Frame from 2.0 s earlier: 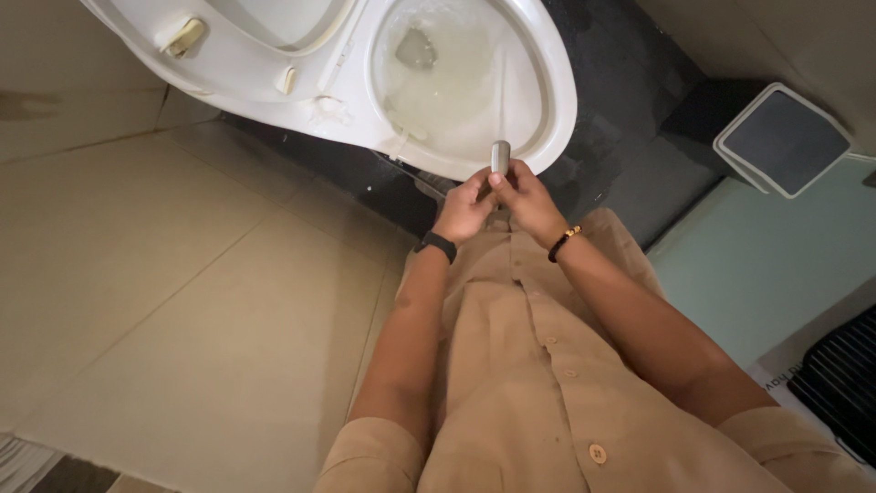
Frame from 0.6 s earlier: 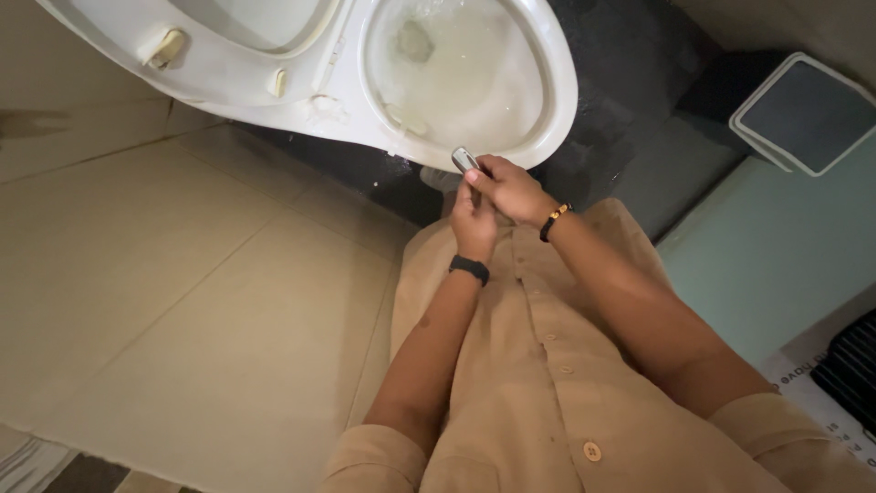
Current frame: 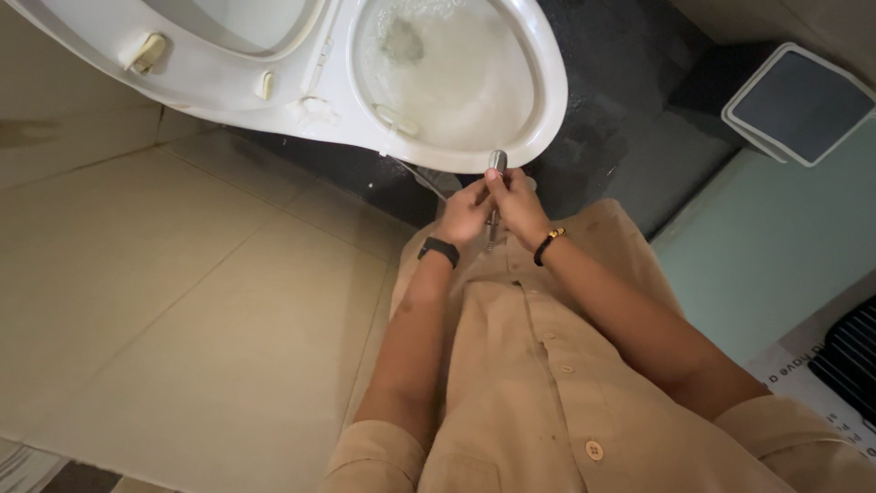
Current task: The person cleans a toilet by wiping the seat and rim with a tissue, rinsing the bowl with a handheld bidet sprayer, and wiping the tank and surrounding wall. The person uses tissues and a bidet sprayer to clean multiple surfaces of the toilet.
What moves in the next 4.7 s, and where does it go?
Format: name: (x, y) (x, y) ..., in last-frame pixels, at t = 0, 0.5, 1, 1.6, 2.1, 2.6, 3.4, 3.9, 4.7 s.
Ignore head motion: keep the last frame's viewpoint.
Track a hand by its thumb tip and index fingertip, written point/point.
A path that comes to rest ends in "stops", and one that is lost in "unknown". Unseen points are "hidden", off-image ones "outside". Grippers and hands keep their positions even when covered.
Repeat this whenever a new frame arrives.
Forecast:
chrome bidet sprayer: (497, 166) (499, 168) (498, 170) (496, 162) (486, 146) (472, 147) (493, 160) (504, 164) (503, 163)
left hand: (497, 195)/(497, 178) (497, 194)/(501, 188) (500, 195)/(497, 183) (496, 191)/(495, 175) (489, 179)/(487, 159) (480, 177)/(474, 155) (495, 191)/(495, 174) stops
right hand: (490, 172)/(493, 179) (490, 172)/(494, 181) (494, 170)/(489, 185) (491, 168)/(492, 175) (483, 161)/(489, 156) (470, 164)/(474, 152) (486, 171)/(493, 172) (497, 170)/(499, 179) (495, 168)/(498, 176)

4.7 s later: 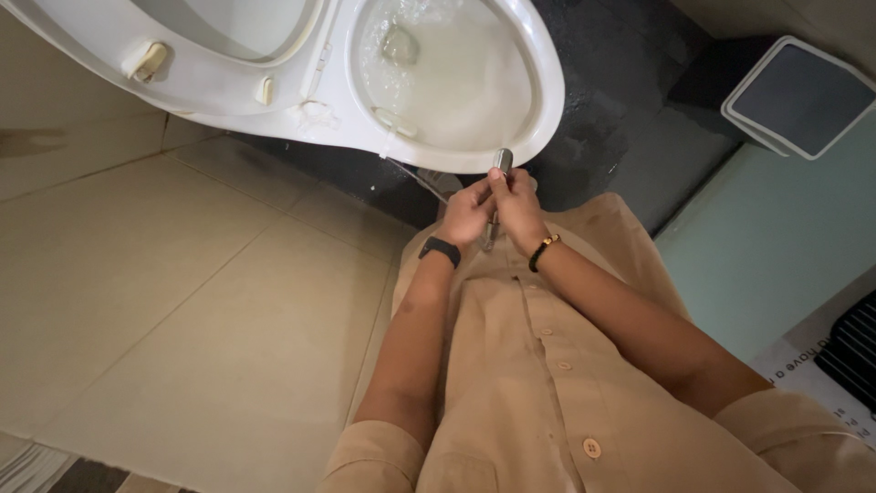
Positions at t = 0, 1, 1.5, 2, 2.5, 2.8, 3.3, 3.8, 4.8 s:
chrome bidet sprayer: (502, 164) (494, 163) (495, 155) (503, 160) (451, 151) (326, 168) (59, 265) outside outside
left hand: (501, 193)/(501, 177) (500, 190)/(497, 175) (497, 187)/(495, 166) (499, 192)/(497, 174) (461, 185)/(448, 161) (326, 206)/(289, 180) outside outside (164, 207)/(168, 212)
right hand: (494, 169)/(498, 177) (497, 166)/(489, 175) (492, 166)/(494, 166) (495, 165)/(498, 174) (447, 166)/(441, 162) (300, 210)/(292, 171) outside outside (305, 223)/(295, 216)

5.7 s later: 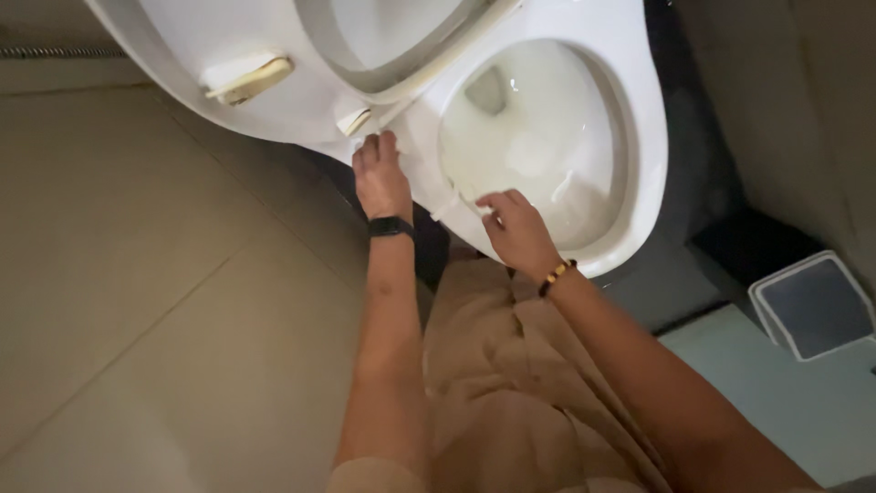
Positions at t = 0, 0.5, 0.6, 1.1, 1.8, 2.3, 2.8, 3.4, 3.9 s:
small crumpled white tissue: (372, 141) (419, 185) (419, 181) (512, 34) (592, 29) (645, 38) (605, 12) (654, 80) (577, 269)
left hand: (392, 154)/(390, 132) (423, 203)/(415, 189) (415, 192)/(402, 184) (402, 198)/(394, 191) (452, 194)/(449, 187) (537, 187)/(541, 178) (574, 157)/(597, 123) (583, 196)/(605, 164) (518, 223)/(531, 204)
right hand: (487, 214)/(479, 200) (440, 208)/(424, 176) (440, 211)/(425, 182) (503, 53)/(505, 27) (598, 70)/(581, 40) (653, 57)/(661, 16) (640, 33)/(631, 3) (685, 115)/(668, 97) (591, 282)/(579, 260)

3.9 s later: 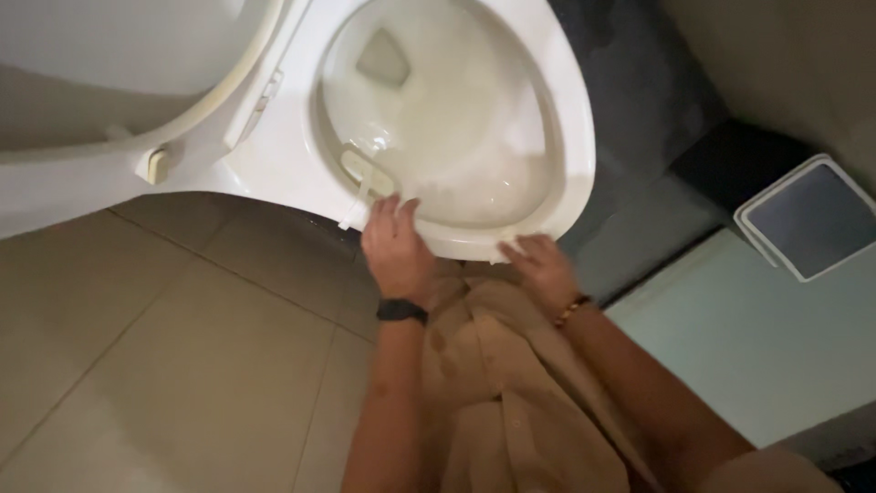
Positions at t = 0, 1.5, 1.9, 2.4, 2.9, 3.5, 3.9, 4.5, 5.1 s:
small crumpled white tissue: (508, 248) (715, 295) (789, 246) hidden hidden hidden hidden hidden hidden
gray trash bin swing lid: (812, 219) (812, 219) (812, 219) (844, 240) outside stops
left hand: (405, 225)/(412, 201) (616, 346)/(638, 338) (732, 267)/(738, 260) (704, 268)/(706, 255) outside outside outside outside outside
right hand: (521, 260)/(498, 241) (716, 309)/(728, 302) (788, 254)/(791, 248) (775, 231)/(794, 212) outside (803, 297)/(787, 267) outside outside outside

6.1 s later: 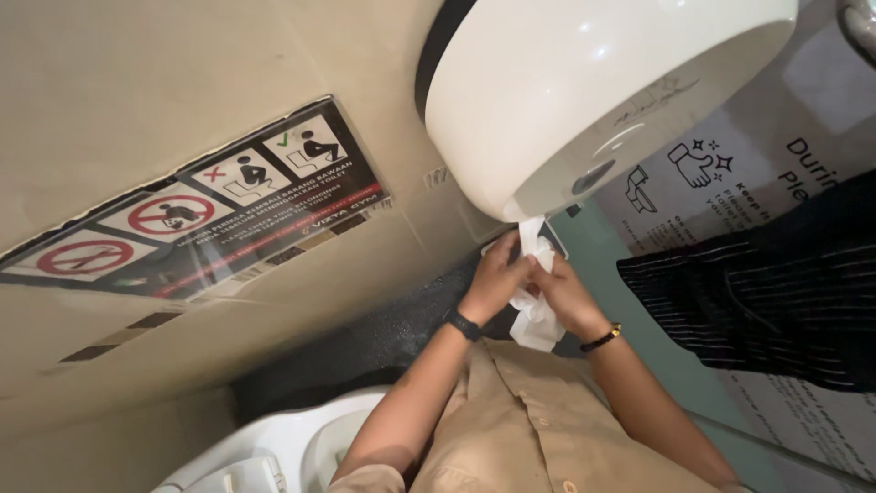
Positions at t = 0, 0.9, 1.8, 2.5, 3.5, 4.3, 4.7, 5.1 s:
wad of white toilet paper: (535, 290) (526, 307) (404, 99) (392, 89) (399, 80) (282, 118) (287, 120) (264, 134)
left hand: (527, 259)/(526, 238) (513, 240)/(540, 260) (324, 128)/(311, 73) (309, 111)/(301, 54) (299, 81)/(293, 57) (177, 173)/(109, 136) (141, 190)/(81, 135) (136, 205)/(68, 142)
right hand: (528, 262)/(523, 259) (522, 295)/(508, 297) (388, 102)/(397, 81) (367, 70)/(360, 56) (373, 77)/(361, 69) (262, 119)/(251, 117) (263, 123)/(246, 115) (247, 138)/(239, 134)

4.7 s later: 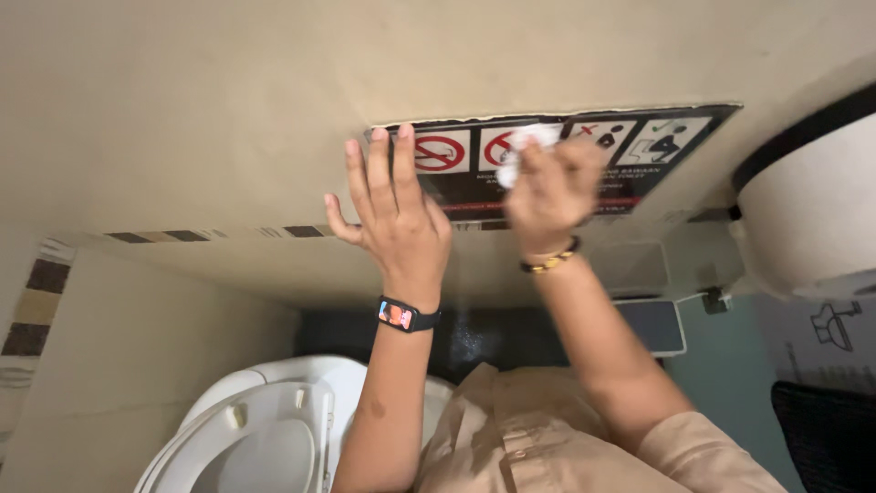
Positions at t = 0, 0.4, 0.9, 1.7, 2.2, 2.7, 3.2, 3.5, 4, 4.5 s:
wad of white toilet paper: (526, 151) (497, 158) (423, 162) (449, 182) (528, 176) (469, 200) (385, 202) (514, 166) (539, 244) (463, 332)
left hand: (405, 184)/(399, 130) (398, 195)/(390, 133) (425, 226)/(398, 170) (431, 255)/(421, 209) (436, 257)/(427, 214) (423, 271)/(411, 230) (420, 273)/(389, 231) (426, 284)/(395, 231) (454, 316)/(442, 275) (446, 427)/(437, 419)
right hand: (529, 152)/(529, 144) (504, 161)/(502, 156) (433, 178)/(434, 174) (460, 190)/(465, 187) (532, 173)/(531, 174) (461, 205)/(453, 199) (391, 215)/(385, 213) (520, 164)/(523, 160) (546, 234)/(553, 229) (451, 317)/(448, 314)

